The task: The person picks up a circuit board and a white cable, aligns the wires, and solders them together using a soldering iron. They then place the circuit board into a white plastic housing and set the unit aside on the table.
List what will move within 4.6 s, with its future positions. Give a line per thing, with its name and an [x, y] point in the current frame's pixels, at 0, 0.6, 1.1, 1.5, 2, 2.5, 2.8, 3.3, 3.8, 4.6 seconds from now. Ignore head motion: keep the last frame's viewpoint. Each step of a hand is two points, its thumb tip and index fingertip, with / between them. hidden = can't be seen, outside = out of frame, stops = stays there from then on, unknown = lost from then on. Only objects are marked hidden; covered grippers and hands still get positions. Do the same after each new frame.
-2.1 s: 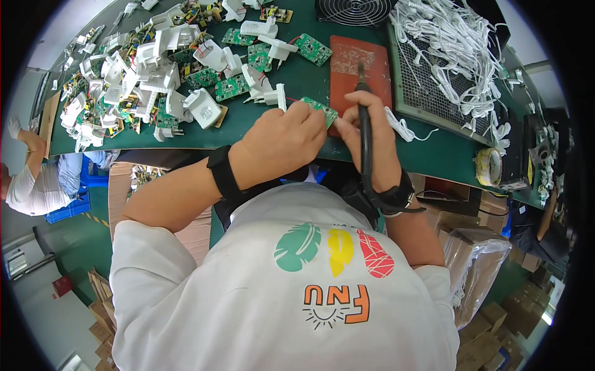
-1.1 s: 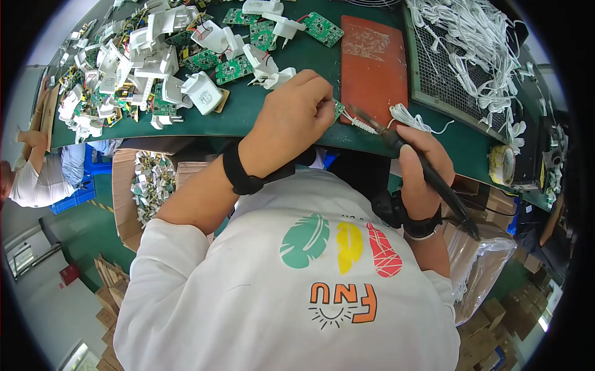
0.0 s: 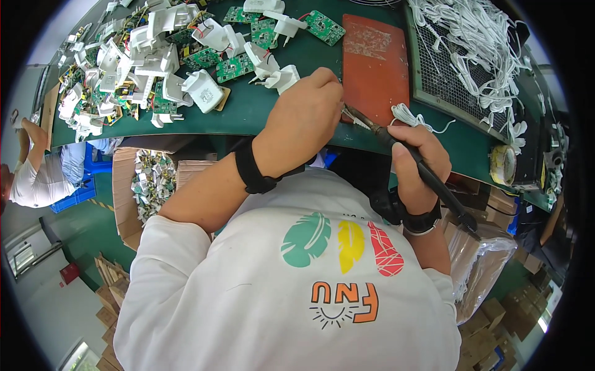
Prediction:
black soldering iron: [415, 160] [482, 145] [513, 146] [461, 73] [442, 108] [393, 113] [407, 114] [418, 106] [421, 103] [423, 109]
circuit board with white plug: [337, 109] [314, 96] outside hidden hidden hidden hidden hidden hidden hidden
circuit board with white plug: [324, 27] [324, 27] [324, 27] [324, 27] [329, 55] [320, 54] [321, 65] [320, 68] [342, 84] [356, 89]
bundled white cable: hidden hidden hidden hidden [424, 105] [431, 118] [435, 119] [442, 117] [410, 113] [447, 119]
left hand: [336, 103]/[335, 100] [358, 125]/[361, 120] unknown
right hand: [397, 148]/[395, 132] [473, 129]/[483, 112] [495, 114]/[508, 102] [464, 76]/[464, 49] [440, 120]/[437, 89] [376, 117]/[384, 87] [377, 113]/[392, 79] [387, 106]/[405, 71] [385, 103]/[412, 69] [378, 94]/[410, 64]

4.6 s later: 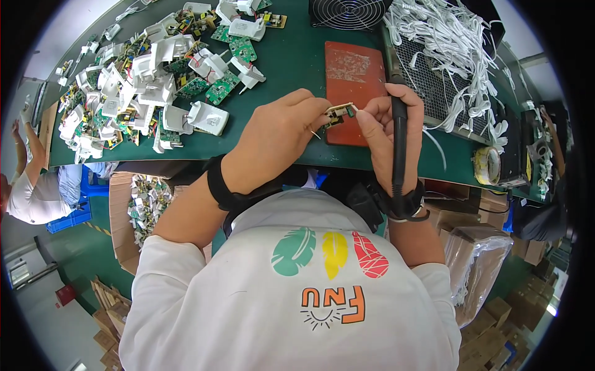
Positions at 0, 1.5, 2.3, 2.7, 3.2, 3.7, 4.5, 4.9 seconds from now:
black soldering iron: [400, 125] [348, 135] [396, 166] [401, 163] [396, 165] [493, 148] [427, 147] [440, 133]
circuit board with white plug: [338, 114] [321, 133] [322, 131] [322, 130] [322, 132] [296, 119] outside hidden
bundled white cable: [423, 132] [396, 145] [379, 138] [383, 140] [388, 142] [391, 144] outside hidden
left hand: [325, 120]/[328, 111] [312, 141]/[312, 131] [316, 124]/[314, 120] [314, 120]/[312, 116] [322, 123]/[320, 119] [344, 142]/[346, 137] [268, 22]/[259, 20] [286, 45]/[285, 44]
right hand: [359, 116]/[386, 85] [327, 144]/[336, 110] [380, 162]/[374, 145] [382, 158]/[377, 143] [380, 157]/[373, 141] [486, 137]/[496, 126] [422, 145]/[424, 116] [414, 131]/[426, 106]

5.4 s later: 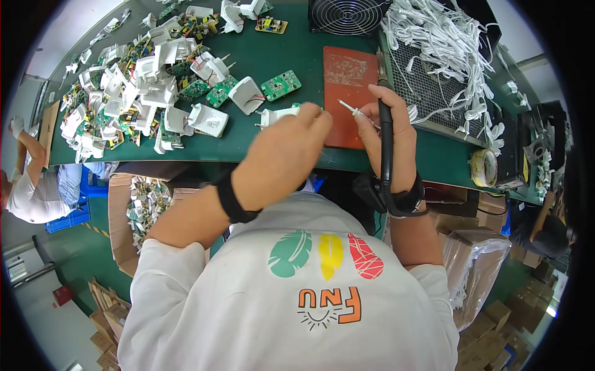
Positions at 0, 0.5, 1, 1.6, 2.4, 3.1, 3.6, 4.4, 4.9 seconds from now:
black soldering iron: [386, 125] [402, 127] [399, 126] [398, 120] [360, 127] [344, 135] [395, 172] [396, 167] [419, 170]
circuit board with white plug: [290, 114] [331, 109] [338, 107] [332, 109] [320, 122] [316, 134] stops
bundled white cable: [409, 115] [384, 123] [380, 124] [430, 116] [398, 137] [392, 142] [380, 138] stops
left hand: [308, 134]/[317, 119] [322, 114]/[324, 105] [327, 116]/[329, 108] [326, 113]/[329, 102] [304, 144]/[309, 132] [317, 122]/[312, 115] [315, 125]/[310, 121] [317, 126]/[316, 123] [317, 122]/[316, 119]
right hand: [362, 119]/[372, 88] [372, 120]/[390, 88] [368, 121]/[388, 89] [367, 118]/[391, 88] [346, 134]/[354, 99] [324, 148]/[330, 108] [377, 162]/[375, 141] [379, 161]/[373, 144] [402, 159]/[400, 141]

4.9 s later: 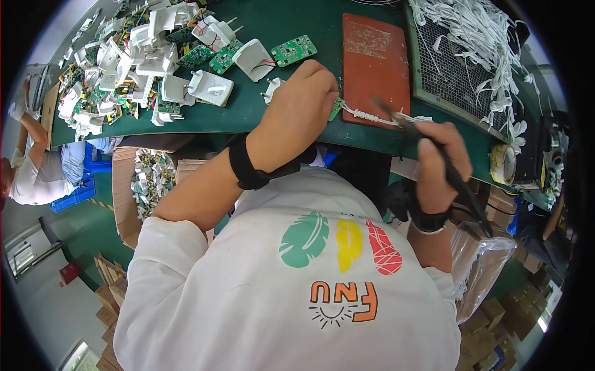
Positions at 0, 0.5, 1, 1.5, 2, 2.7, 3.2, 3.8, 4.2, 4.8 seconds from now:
black soldering iron: [442, 158] [527, 145] [471, 60] [509, 94] hidden [418, 101] [420, 101] [406, 102] [388, 99] [366, 116]
circuit board with white plug: [335, 109] [298, 19] outside outside outside hidden hidden hidden hidden hidden
circuit board with white plug: [293, 51] [293, 51] [293, 51] [264, 55] [308, 74] [344, 80] [351, 83] [356, 88] [331, 88] [334, 107]
bundled white cable: [409, 120] [398, 112] outside outside outside hidden hidden hidden hidden hidden
bundled white cable: hidden hidden hidden [462, 68] hidden [389, 96] [449, 97] [445, 106] [427, 110] [418, 118]
left hand: [331, 95]/[331, 91] [345, 85]/[347, 77] outside [308, 84]/[310, 71] [298, 88]/[305, 75] [333, 85]/[333, 73] [342, 85]/[343, 75] [348, 88]/[350, 76] [319, 113]/[328, 101] [331, 108]/[327, 100]
right hand: [424, 143]/[424, 123] [523, 113]/[530, 103] [466, 56]/[460, 37] [495, 72]/[512, 65] unknown

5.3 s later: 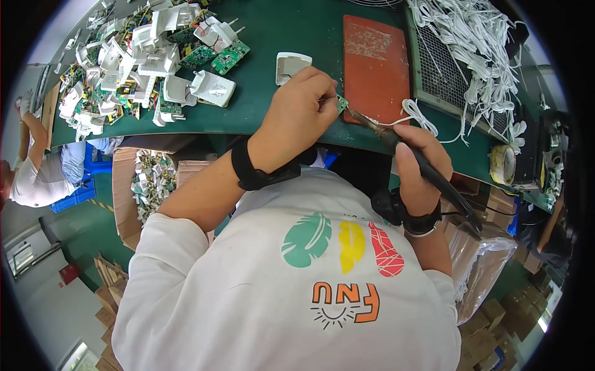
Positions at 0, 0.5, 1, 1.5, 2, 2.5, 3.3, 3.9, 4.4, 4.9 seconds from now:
black soldering iron: [416, 160] [412, 155] [419, 152] [443, 154] [492, 136] [509, 135] [506, 47] [429, 122] [411, 117] [435, 103]
circuit board with white plug: [339, 104] [338, 104] [339, 105] [336, 109] [228, 26] outside hidden hidden hidden hidden
circuit board with white plug: outside outside outside outside outside outside [313, 93] [300, 79] [316, 89] [351, 86]
bundled white cable: [418, 117] [418, 117] [418, 117] [418, 117] [379, 78] outside hidden hidden hidden hidden
bundled white cable: hidden hidden hidden hidden hidden hidden [485, 24] [413, 106] [439, 122] [410, 104]
left hand: [331, 100]/[330, 96] [332, 100]/[330, 98] [333, 97]/[330, 95] [335, 95]/[332, 91] [335, 31]/[329, 23] outside [314, 50]/[298, 46] [311, 112]/[328, 90] [303, 95]/[310, 76] [339, 85]/[343, 70]
right hand: [400, 146]/[398, 128] [395, 148]/[391, 128] [399, 140]/[397, 124] [425, 137]/[420, 118] [489, 123]/[492, 104] [507, 124]/[506, 101] [491, 31]/[498, 17] [422, 118]/[413, 89] [382, 120]/[394, 88] [391, 100]/[425, 67]

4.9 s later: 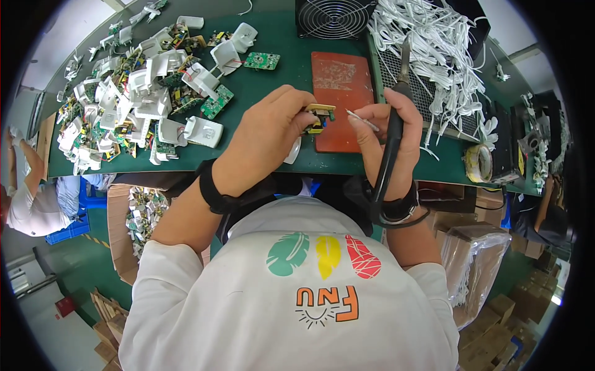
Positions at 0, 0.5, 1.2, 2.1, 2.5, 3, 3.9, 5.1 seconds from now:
black soldering iron: [396, 121] [378, 123] [377, 125] [371, 127] [345, 137] [336, 141] [380, 178] [459, 163]
circuit board with white plug: [319, 118] [321, 116] [321, 116] [330, 116] [298, 130] [310, 142] [312, 139] [289, 127]
bundled white cable: [374, 126] [406, 126] [407, 134] [403, 136] [384, 140] [382, 142] [373, 140] [379, 142]
left hand: [309, 118]/[311, 105] [309, 115]/[314, 102] [311, 115]/[317, 104] [315, 130]/[319, 117] [296, 158]/[298, 151] [309, 141]/[313, 129] [308, 131]/[303, 127] [322, 134]/[320, 131]
right hand: [356, 125]/[383, 90] [349, 121]/[363, 98] [351, 125]/[361, 96] [346, 123]/[357, 98] [322, 149]/[329, 114] [315, 151]/[320, 116] [362, 172]/[359, 156] [455, 150]/[458, 133]

